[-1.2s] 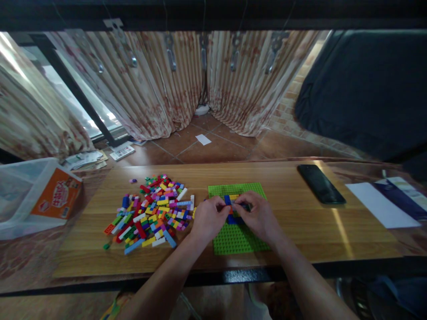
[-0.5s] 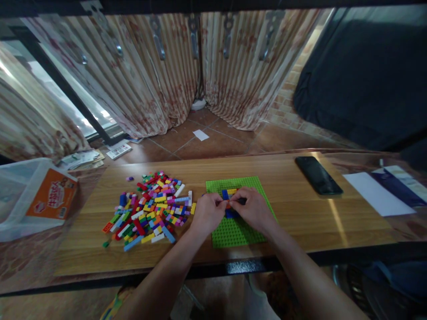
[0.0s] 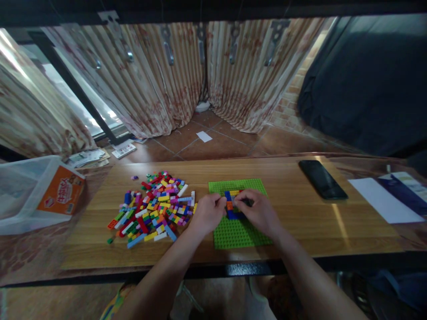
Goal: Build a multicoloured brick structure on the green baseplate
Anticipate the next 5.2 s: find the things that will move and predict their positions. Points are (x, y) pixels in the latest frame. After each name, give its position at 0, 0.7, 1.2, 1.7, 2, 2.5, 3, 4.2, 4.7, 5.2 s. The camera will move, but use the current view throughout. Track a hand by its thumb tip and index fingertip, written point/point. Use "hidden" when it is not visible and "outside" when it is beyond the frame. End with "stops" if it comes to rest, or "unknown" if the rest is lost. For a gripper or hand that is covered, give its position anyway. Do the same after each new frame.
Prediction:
small blue brick: hidden hidden hidden hidden (195, 190) (225, 194) hidden hidden hidden hidden
left hand: (224, 199)/(224, 213) (147, 177)/(151, 181) (124, 192)/(128, 190) (132, 194)/(134, 193) (194, 193)/(197, 190) (223, 202)/(226, 194) (221, 202)/(226, 199) (236, 212)/(238, 198) (236, 210)/(238, 202) (223, 198)/(228, 187)
right hand: (236, 200)/(236, 203) (256, 185)/(253, 190) (253, 187)/(248, 193) (254, 185)/(248, 191) (243, 191)/(241, 190) (231, 205)/(227, 199) (246, 200)/(243, 197) (247, 195)/(244, 192) (246, 196)/(243, 193) (257, 183)/(256, 184)

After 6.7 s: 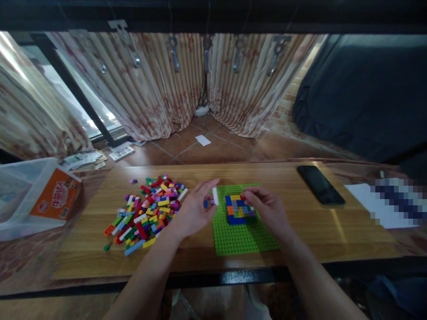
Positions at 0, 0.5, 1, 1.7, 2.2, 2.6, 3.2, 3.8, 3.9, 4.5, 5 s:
long white brick: (215, 196) (234, 199) (260, 189) (255, 200) (252, 204) stops
left hand: (213, 205)/(221, 182) (234, 212)/(231, 186) (225, 205)/(228, 198) (203, 201)/(209, 203) (204, 202)/(208, 203) (204, 201)/(208, 204) (204, 201)/(207, 205) (202, 201)/(206, 202) (202, 200)/(205, 202) (182, 203)/(188, 203) (197, 214)/(199, 215)
right hand: (245, 193)/(243, 193) (234, 204)/(233, 201) (260, 192)/(256, 183) (255, 202)/(256, 202) (253, 208)/(254, 209) (248, 213)/(253, 212) (257, 197)/(258, 201) (248, 201)/(252, 207) (248, 201)/(252, 207) (254, 196)/(255, 200) (264, 189)/(262, 193)

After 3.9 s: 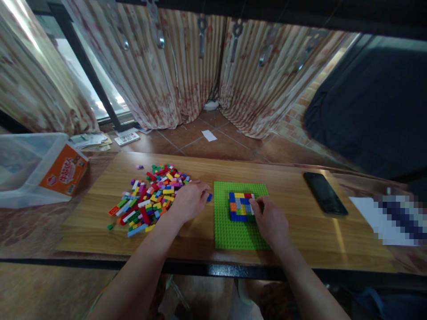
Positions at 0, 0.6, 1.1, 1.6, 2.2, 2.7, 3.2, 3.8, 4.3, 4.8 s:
long yellow brick: hidden (198, 207) (203, 205) (236, 203) (263, 197) (259, 216) (257, 215) stops
left hand: (206, 193)/(208, 195) (187, 194)/(192, 194) (200, 205)/(202, 207) (236, 203)/(234, 201) (243, 205)/(241, 208) (232, 204)/(232, 205) (233, 206)/(233, 207) (232, 207)/(233, 207) (231, 206)/(233, 207) (230, 208)/(235, 210)
right hand: (252, 200)/(254, 206) (258, 195)/(258, 200) (270, 189)/(266, 193) (252, 203)/(248, 200) (263, 199)/(258, 202) (256, 210)/(255, 214) (252, 210)/(254, 214) (252, 209)/(255, 216) (254, 202)/(258, 214) (258, 195)/(257, 204)

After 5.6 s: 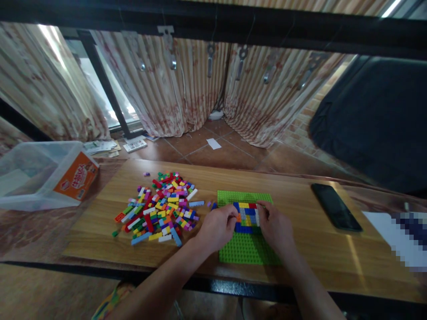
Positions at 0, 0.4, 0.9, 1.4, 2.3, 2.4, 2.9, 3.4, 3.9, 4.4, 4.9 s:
right hand: (260, 206)/(257, 204) (259, 207)/(257, 205) (259, 207)/(257, 205) (258, 207)/(257, 206) (262, 205)/(257, 207) (263, 204)/(257, 206) (260, 205)/(257, 207) (262, 201)/(257, 205) (261, 220)/(258, 212) stops

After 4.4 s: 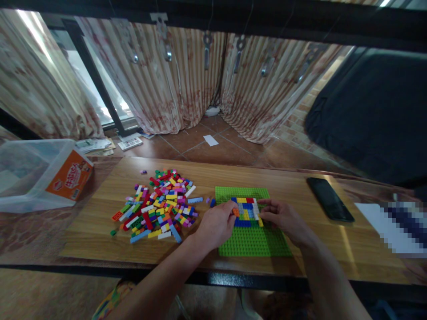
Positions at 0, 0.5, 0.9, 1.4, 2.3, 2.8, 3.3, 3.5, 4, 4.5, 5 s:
dark blue brick: (213, 203) (213, 203) (213, 203) (213, 203) (213, 203) (212, 203) (195, 203) (187, 203) (192, 205) (192, 205) hidden
left hand: (233, 216)/(238, 216) (234, 216)/(238, 216) (233, 216)/(238, 215) (234, 216)/(239, 214) (202, 199)/(206, 194) (209, 207)/(218, 202) (195, 210)/(201, 212) (185, 205)/(192, 206) (173, 214)/(186, 210) (182, 225)/(187, 229) (199, 210)/(198, 212)
right hand: (258, 214)/(256, 206) (259, 215)/(256, 205) (260, 215)/(256, 205) (257, 210)/(253, 205) (256, 203)/(253, 204) stops

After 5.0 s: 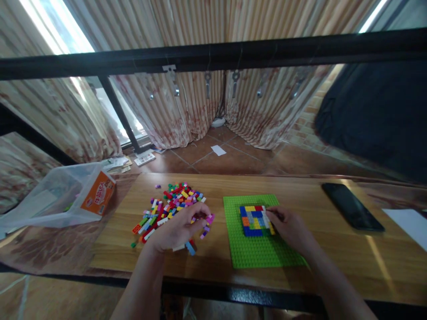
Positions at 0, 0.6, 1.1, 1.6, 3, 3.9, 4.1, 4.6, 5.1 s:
clump of pink, purple, yellow and blue bricks: (209, 219) (235, 217) (239, 216) (234, 217) (214, 216) stops
left hand: (210, 221)/(210, 223) (237, 210)/(236, 216) (244, 221)/(241, 218) (240, 223)/(239, 224) (216, 216)/(216, 215) (221, 221)/(222, 219) (222, 222)/(222, 222) (220, 219)/(220, 215) (219, 214)/(220, 208)
right hand: (267, 212)/(264, 214) (257, 212)/(253, 207) (243, 217)/(239, 213) (239, 214)/(234, 215) (221, 216)/(216, 213) (220, 217)/(220, 218) (220, 217)/(221, 221) (222, 217)/(221, 219) (221, 220)/(218, 216)

